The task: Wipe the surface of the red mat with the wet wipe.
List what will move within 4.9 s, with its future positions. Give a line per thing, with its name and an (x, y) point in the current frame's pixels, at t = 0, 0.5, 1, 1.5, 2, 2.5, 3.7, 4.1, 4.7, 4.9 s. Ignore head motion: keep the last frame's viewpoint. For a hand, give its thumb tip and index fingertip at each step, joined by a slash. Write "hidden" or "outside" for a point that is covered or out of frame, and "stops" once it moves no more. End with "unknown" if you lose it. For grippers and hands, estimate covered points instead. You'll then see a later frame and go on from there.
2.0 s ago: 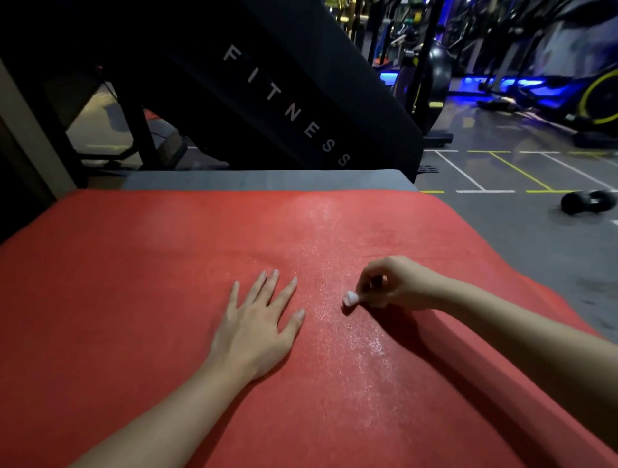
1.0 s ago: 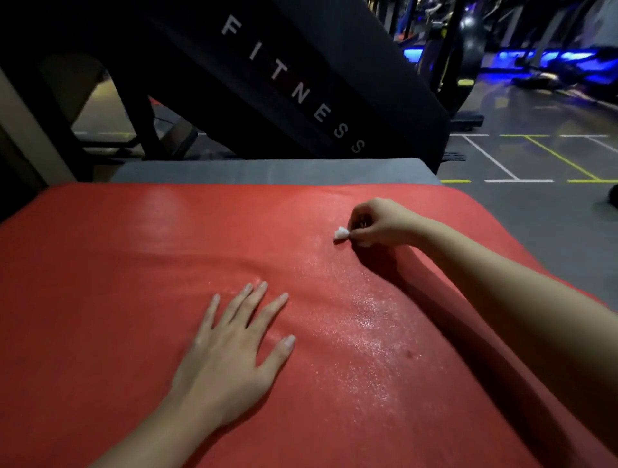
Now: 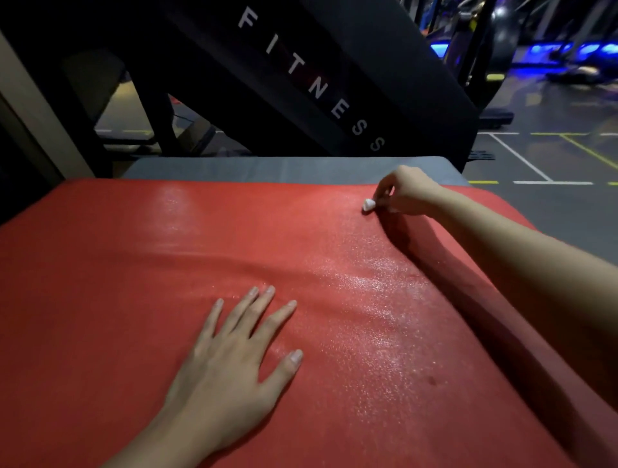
white wet wipe: (369, 205) (379, 255) (382, 347) outside outside outside outside outside outside outside
left hand: (296, 355)/(296, 295) (296, 352)/(294, 294) (295, 352)/(291, 295) (296, 348)/(289, 297) (277, 376)/(283, 327) outside/(289, 433) outside outside outside outside
right hand: (370, 206)/(380, 205) (394, 259)/(395, 259) (416, 355)/(409, 355) outside outside outside outside outside outside outside

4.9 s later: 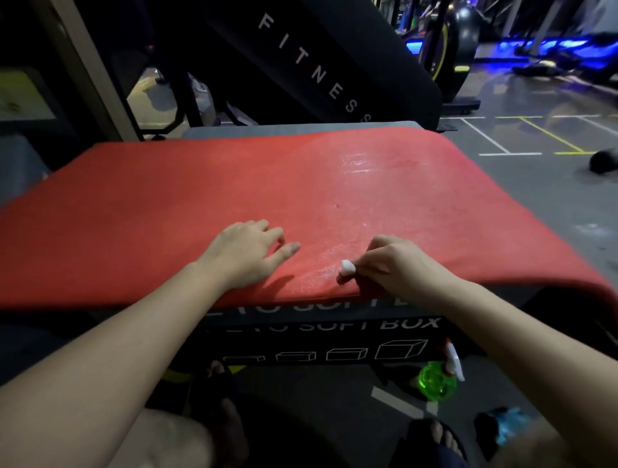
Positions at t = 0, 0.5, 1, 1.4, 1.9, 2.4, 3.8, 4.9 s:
white wet wipe: (348, 267) (328, 250) (325, 211) (332, 220) (330, 193) (324, 165) (330, 134) (339, 193)
left hand: (298, 244)/(281, 242) (286, 214)/(280, 206) (289, 195)/(280, 187) (290, 194)/(285, 177) (289, 190)/(285, 174) (291, 189)/(286, 172) (292, 188)/(288, 171) (292, 186)/(287, 176)
right hand: (356, 270)/(348, 268) (340, 247)/(339, 246) (332, 212)/(335, 212) (333, 215)/(342, 216) (336, 193)/(340, 193) (327, 167)/(335, 169) (336, 134)/(338, 138) (345, 192)/(349, 195)

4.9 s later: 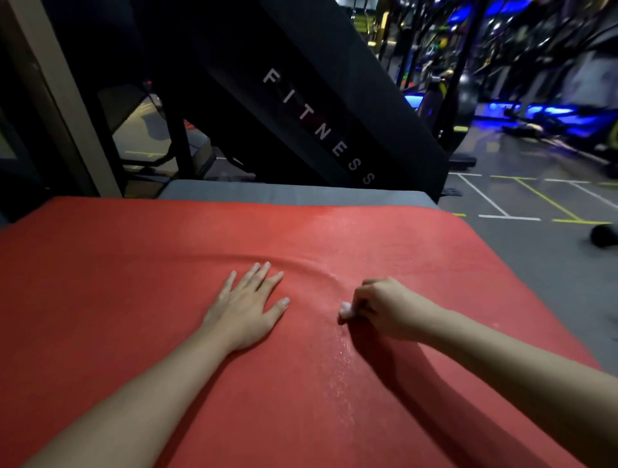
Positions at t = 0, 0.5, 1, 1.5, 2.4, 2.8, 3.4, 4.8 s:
white wet wipe: (347, 310) (352, 372) (367, 445) outside (383, 416) (391, 440) (379, 382) (354, 263)
left hand: (286, 299)/(281, 270) (297, 337)/(303, 303) (301, 383)/(300, 337) (295, 426)/(290, 370) (319, 396)/(293, 369) (318, 395)/(293, 378) (317, 351)/(298, 328) (307, 317)/(305, 281)
right hand: (354, 311)/(359, 313) (370, 373)/(363, 373) (390, 447)/(381, 446) outside (407, 424)/(397, 421) (386, 446)/(403, 436) (399, 386)/(388, 384) (368, 262)/(362, 263)

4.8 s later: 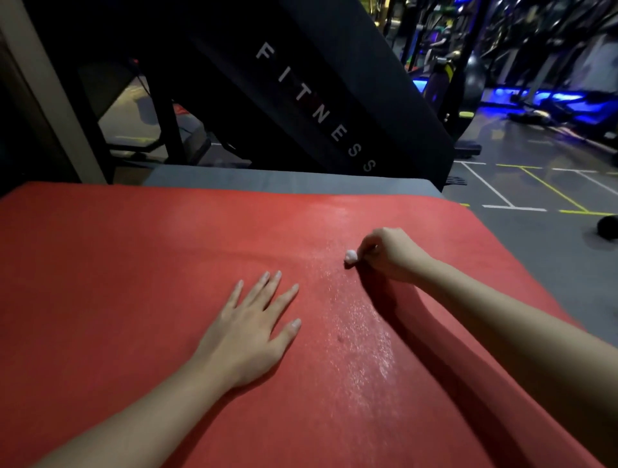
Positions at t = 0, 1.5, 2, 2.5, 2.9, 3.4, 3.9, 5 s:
white wet wipe: (351, 257) (354, 201) (362, 239) (378, 298) (387, 337) (394, 391) outside (435, 429)
left hand: (297, 319)/(297, 278) (299, 313)/(297, 275) (299, 314)/(296, 278) (301, 316)/(294, 283) (304, 355)/(300, 311) (312, 405)/(305, 348) (313, 445)/(305, 374) (368, 416)/(359, 375)
right hand: (367, 256)/(361, 257) (366, 206)/(362, 206) (376, 239)/(370, 240) (396, 305)/(386, 306) (401, 341)/(397, 342) (413, 399)/(406, 397) outside (460, 434)/(449, 436)

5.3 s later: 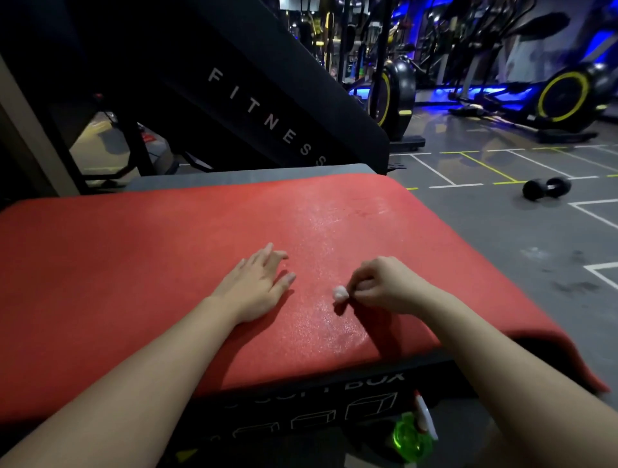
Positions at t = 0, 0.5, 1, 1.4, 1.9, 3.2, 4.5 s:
white wet wipe: (341, 294) (342, 278) (329, 250) (318, 232) (318, 218) (307, 174) (326, 207)
left hand: (291, 275)/(286, 259) (267, 241)/(263, 227) (267, 243)/(261, 228) (264, 241)/(259, 224) stops
right hand: (358, 294)/(348, 295) (352, 277)/(346, 275) (325, 249)/(334, 249) (317, 232)/(331, 229) (318, 218)/(331, 215) (313, 176)/(317, 182) (332, 205)/(333, 205)

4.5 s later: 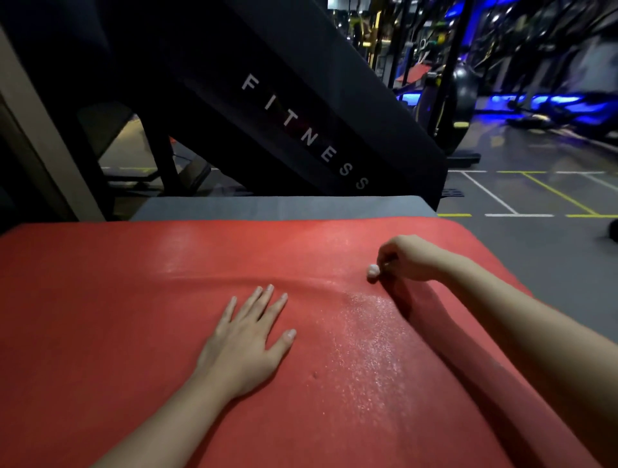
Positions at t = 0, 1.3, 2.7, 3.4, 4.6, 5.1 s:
white wet wipe: (374, 271) outside outside outside outside outside
red exercise mat: (246, 338) (246, 338) (246, 338) (216, 338) (132, 390) (132, 390)
left hand: (290, 332)/(285, 290) (317, 457)/(312, 387) outside outside outside outside/(118, 434)
right hand: (382, 270)/(383, 270) outside outside outside outside outside

